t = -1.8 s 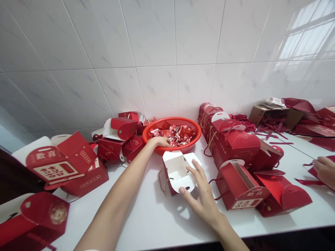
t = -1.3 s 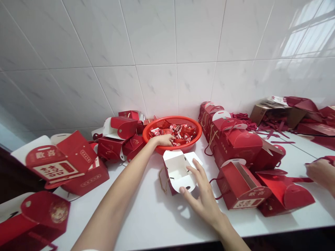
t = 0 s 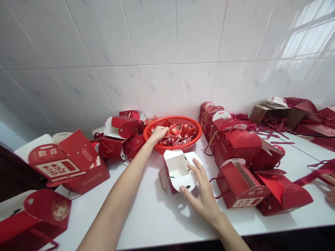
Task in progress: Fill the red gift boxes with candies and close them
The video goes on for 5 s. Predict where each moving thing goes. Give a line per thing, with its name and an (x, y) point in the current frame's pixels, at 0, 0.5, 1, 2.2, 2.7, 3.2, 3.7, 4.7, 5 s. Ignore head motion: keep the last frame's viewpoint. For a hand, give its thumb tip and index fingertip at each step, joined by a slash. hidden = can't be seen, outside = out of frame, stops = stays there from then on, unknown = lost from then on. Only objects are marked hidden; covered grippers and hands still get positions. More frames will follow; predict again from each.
handful of red wrapped candies: hidden hidden hidden (175, 129) (166, 159) (178, 169) stops
left hand: (171, 128)/(169, 133) (169, 132)/(167, 135) (172, 133)/(168, 136) (181, 122)/(181, 126) (185, 155)/(190, 156) (193, 150)/(195, 150) (180, 144)/(182, 145) (168, 160)/(170, 157) (168, 166)/(171, 161)
right hand: (183, 185)/(186, 166) (183, 185)/(186, 167) (182, 185)/(185, 168) (182, 185)/(190, 163) (181, 185)/(196, 158) (181, 185)/(194, 159) (182, 185)/(195, 159) (188, 182)/(196, 159) (193, 181)/(196, 160)

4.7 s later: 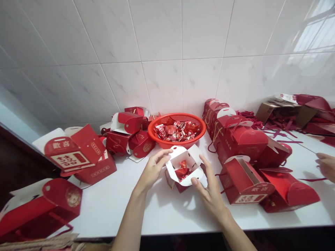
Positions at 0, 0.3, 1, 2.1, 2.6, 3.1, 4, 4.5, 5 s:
red gift box with tan rope handles: (184, 169) (184, 172) (184, 173) (185, 176) (185, 175) (184, 173) (207, 208) (214, 184) (233, 183)
left hand: (173, 155)/(174, 152) (173, 160)/(175, 156) (176, 165)/(171, 147) (180, 165)/(182, 160) (180, 169)/(181, 158) (181, 169)/(182, 161) (172, 167)/(180, 166) (178, 170)/(183, 174) (177, 170)/(182, 173)
right hand: (192, 177)/(199, 155) (196, 176)/(199, 156) (194, 179)/(202, 155) (192, 173)/(189, 169) (187, 175)/(194, 159) (179, 185)/(191, 162) (204, 229)/(229, 189) (212, 197)/(221, 180) (176, 205)/(177, 177)

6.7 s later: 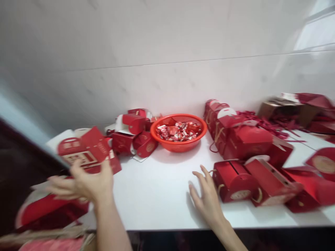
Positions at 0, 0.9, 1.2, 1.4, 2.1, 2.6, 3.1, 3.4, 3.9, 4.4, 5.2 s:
red gift box with red cord handles: (51, 209) (145, 173) (178, 171) (175, 162) (178, 162) (180, 175) (182, 176) (178, 172) stops
left hand: (106, 159)/(82, 161) (131, 172)/(134, 161) (163, 165)/(162, 151) (170, 169)/(177, 163) (174, 167)/(178, 161) (173, 160)/(178, 154) (173, 179)/(173, 159) (168, 167)/(170, 155) (165, 132)/(167, 130) (170, 128)/(168, 127) (176, 133)/(175, 129)
right hand: (193, 184)/(192, 174) (191, 184)/(192, 173) (198, 178)/(196, 167) (200, 177)/(197, 169) (185, 166)/(185, 155) (193, 164)/(188, 164) (193, 165)/(193, 165) (187, 178)/(194, 159) (186, 181)/(194, 160) (185, 180)/(191, 162) (186, 181)/(191, 163)

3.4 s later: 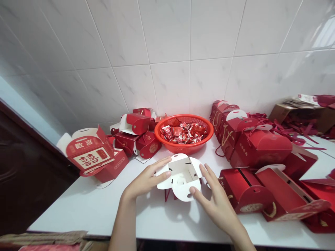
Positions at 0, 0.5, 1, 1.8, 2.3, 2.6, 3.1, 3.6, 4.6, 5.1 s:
red gift box with red cord handles: (182, 177) (184, 174) (183, 175) (183, 176) (183, 176) (183, 176) (182, 176) (182, 176) (187, 175) (189, 173)
handful of red wrapped candies: hidden hidden hidden hidden hidden hidden hidden (184, 133) (191, 151) (187, 168)
left hand: (172, 172)/(174, 159) (169, 133)/(171, 132) (175, 129)/(173, 128) (180, 134)/(179, 130) (183, 126)/(181, 127) (179, 119)/(179, 122) (185, 127)/(183, 128) (189, 134)/(188, 134) (191, 161)/(202, 158) (197, 161)/(189, 153)
right hand: (192, 186)/(199, 164) (191, 188)/(199, 166) (190, 187)/(197, 168) (190, 188)/(196, 168) (190, 188)/(197, 168) (190, 188)/(197, 168) (190, 189)/(196, 168) (190, 188)/(196, 168) (191, 185)/(204, 163) (193, 182)/(206, 161)

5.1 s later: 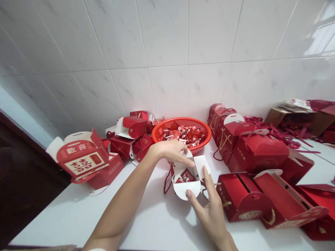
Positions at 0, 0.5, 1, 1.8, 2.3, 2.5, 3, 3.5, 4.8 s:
red gift box with red cord handles: (186, 178) (186, 178) (187, 175) (186, 181) (186, 182) (184, 182) (186, 183) (187, 189) outside
left hand: (194, 166)/(186, 157) (201, 149)/(189, 158) (176, 160)/(178, 152) (177, 172)/(179, 165) (179, 181)/(177, 173) (177, 177)/(177, 171) (179, 178)/(180, 171) (153, 170)/(169, 159) (252, 225)/(220, 166)
right hand: (191, 189)/(204, 166) (191, 189)/(204, 167) (192, 188)/(204, 167) (191, 190)/(194, 173) (190, 180)/(194, 166) (182, 187)/(196, 168) (181, 194)/(193, 169) (184, 199)/(203, 169) unknown

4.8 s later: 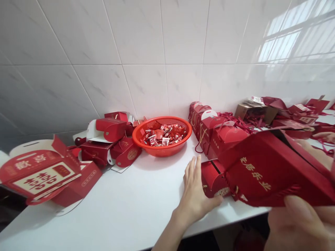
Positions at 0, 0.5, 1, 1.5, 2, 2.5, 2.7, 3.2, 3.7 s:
red gift box with tan rope handles: (215, 178) (193, 156) (199, 146) stops
red gift box with red cord handles: (275, 171) (223, 185) (210, 170) (209, 169) (207, 165) stops
red gift box with white-lined flaps: (107, 130) (107, 130) (107, 130) (107, 130) (107, 130) (119, 131) (160, 149) (176, 178) (172, 183)
left hand: (226, 201)/(200, 157) (193, 163)/(185, 144) (193, 155)/(193, 148) (196, 158)/(195, 146) (139, 135)/(135, 127) (122, 134)/(115, 125) (135, 149)/(136, 145) (161, 180)/(171, 181) (164, 181)/(171, 174)
right hand: (285, 177)/outside (225, 198)/(249, 174) (208, 178)/(216, 169) (205, 177)/(208, 171) (203, 181)/(206, 176) (193, 183)/(192, 178) (194, 180)/(194, 171) (179, 176)/(178, 163) (177, 178)/(180, 185)

